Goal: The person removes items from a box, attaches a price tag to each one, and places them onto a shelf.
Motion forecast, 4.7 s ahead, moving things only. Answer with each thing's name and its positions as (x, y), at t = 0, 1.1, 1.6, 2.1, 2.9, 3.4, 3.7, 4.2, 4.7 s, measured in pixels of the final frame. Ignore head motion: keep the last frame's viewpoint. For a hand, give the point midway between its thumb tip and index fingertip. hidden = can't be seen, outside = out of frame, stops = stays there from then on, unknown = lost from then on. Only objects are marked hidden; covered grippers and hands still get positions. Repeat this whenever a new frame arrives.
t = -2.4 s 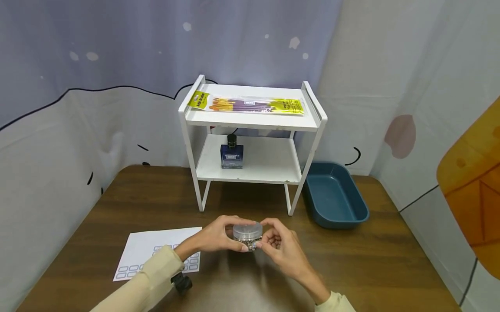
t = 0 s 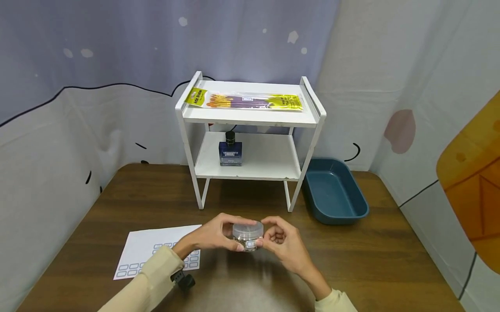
small clear round jar with lid: (248, 235) (247, 233) (246, 233) (247, 234) (259, 217) (268, 190) (271, 173) (272, 169) (273, 163)
left hand: (249, 234) (247, 232) (247, 233) (247, 234) (258, 218) (267, 193) (271, 178) (275, 172) (274, 169)
right hand: (256, 231) (255, 230) (280, 205) (308, 168) (306, 156) stops

